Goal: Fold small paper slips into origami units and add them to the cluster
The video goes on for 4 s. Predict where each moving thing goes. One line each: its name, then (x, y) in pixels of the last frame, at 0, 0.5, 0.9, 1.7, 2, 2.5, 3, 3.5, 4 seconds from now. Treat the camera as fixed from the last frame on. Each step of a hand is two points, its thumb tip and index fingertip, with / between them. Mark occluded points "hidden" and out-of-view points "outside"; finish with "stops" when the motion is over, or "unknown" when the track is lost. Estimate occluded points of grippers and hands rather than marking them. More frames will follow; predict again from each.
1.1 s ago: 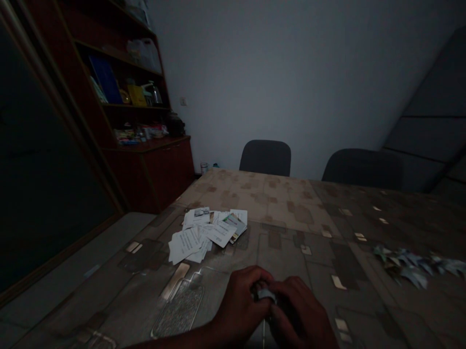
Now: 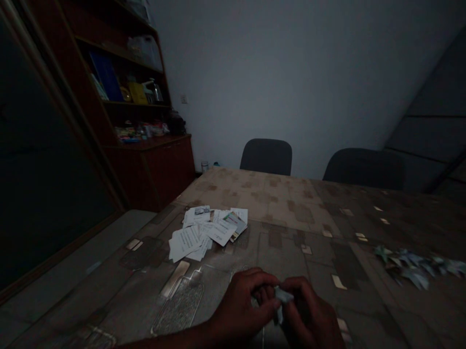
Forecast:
small folded paper origami piece: (282, 299) (282, 302) (281, 302) (277, 301) (277, 303) (276, 302) (277, 308) stops
left hand: (274, 305)/(283, 292) (269, 306)/(284, 291) (268, 306)/(283, 292) (265, 306)/(278, 298) (266, 302)/(277, 300) (267, 299)/(276, 298) (268, 302)/(277, 303) stops
right hand: (288, 299)/(281, 295) (279, 309)/(278, 299) (283, 309)/(277, 301) (282, 305)/(275, 298) (283, 305)/(275, 299) (283, 305)/(276, 296) (286, 302)/(281, 309) (285, 301)/(278, 305) (286, 300)/(279, 305)

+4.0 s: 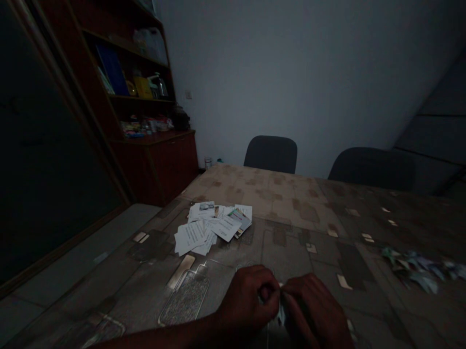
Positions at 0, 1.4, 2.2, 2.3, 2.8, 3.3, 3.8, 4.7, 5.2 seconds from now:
small folded paper origami piece: (281, 308) (280, 300) (282, 305) (283, 305) (283, 305) (282, 305) (283, 309) (278, 292) (281, 289)
left hand: (270, 296)/(279, 301) (279, 288)/(275, 288) (278, 290)/(278, 292) (278, 290)/(279, 293) (280, 291)/(282, 297) (278, 297)/(280, 300) (278, 302)/(280, 306) (275, 284)/(276, 287) (280, 289)/(279, 291)
right hand: (291, 297)/(284, 302) (288, 290)/(284, 294) (285, 290)/(287, 299) (286, 291)/(288, 299) (287, 289)/(289, 301) (287, 291)/(288, 301) (287, 285)/(292, 303) (283, 285)/(286, 297) (283, 288)/(284, 290)

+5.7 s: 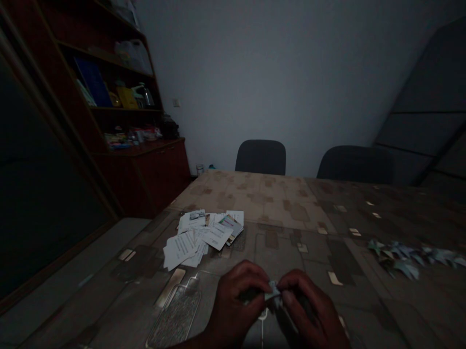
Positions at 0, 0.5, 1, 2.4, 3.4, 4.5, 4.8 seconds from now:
small folded paper origami piece: (272, 291) (275, 300) (272, 293) (269, 288) (269, 289) (271, 297) (269, 298)
left hand: (269, 293)/(273, 299) (263, 301)/(278, 306) (264, 295)/(269, 296) (274, 282)/(261, 285) (271, 277)/(258, 286) (277, 284)/(264, 291) (273, 280)/(262, 292)
right hand: (284, 291)/(279, 297) (282, 294)/(281, 303) (281, 291)/(277, 297) (269, 290)/(278, 314) (265, 298)/(280, 313) (273, 293)/(281, 309) (273, 294)/(282, 309)

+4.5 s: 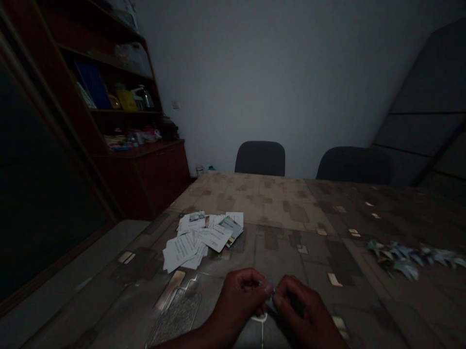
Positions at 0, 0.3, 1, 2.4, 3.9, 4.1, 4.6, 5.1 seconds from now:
small folded paper origami piece: (271, 299) (269, 299) (270, 298) (268, 291) (268, 291) stops
left hand: (276, 285)/(264, 293) (272, 282)/(262, 294) (276, 286)/(262, 291) (272, 280)/(260, 286) (269, 280)/(261, 293) (276, 288)/(266, 287) (270, 296)/(263, 278) (276, 296)/(267, 300)

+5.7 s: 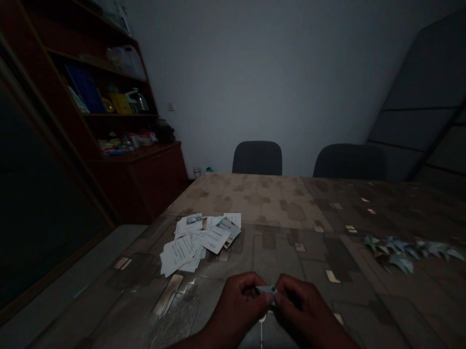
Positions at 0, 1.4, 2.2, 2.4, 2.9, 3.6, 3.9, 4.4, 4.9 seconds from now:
small folded paper origami piece: (269, 291) (268, 290) (269, 280) (269, 279) (268, 282) stops
left hand: (278, 296)/(265, 303) (269, 290)/(261, 300) (268, 276)/(265, 294) (267, 276)/(269, 296) (267, 279)/(260, 288) (267, 291)/(262, 276) (265, 294)/(267, 290) stops
right hand: (272, 295)/(281, 309) (276, 298)/(281, 307) (283, 286)/(282, 295) (284, 292)/(280, 297) (275, 293)/(272, 280) (281, 290)/(277, 277) (277, 297)/(272, 285) (279, 294)/(276, 291) (278, 296)/(276, 291)

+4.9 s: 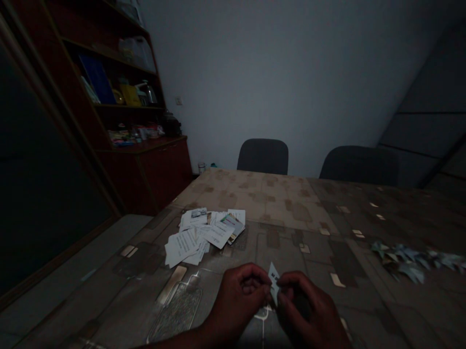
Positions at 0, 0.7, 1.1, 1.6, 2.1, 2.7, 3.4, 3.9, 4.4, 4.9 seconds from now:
right hand: (282, 295)/(279, 290) (282, 292)/(279, 290) (282, 291)/(279, 288) (282, 293)/(276, 289) (283, 288)/(277, 286) (281, 293)/(279, 284) (280, 291)/(274, 282) stops

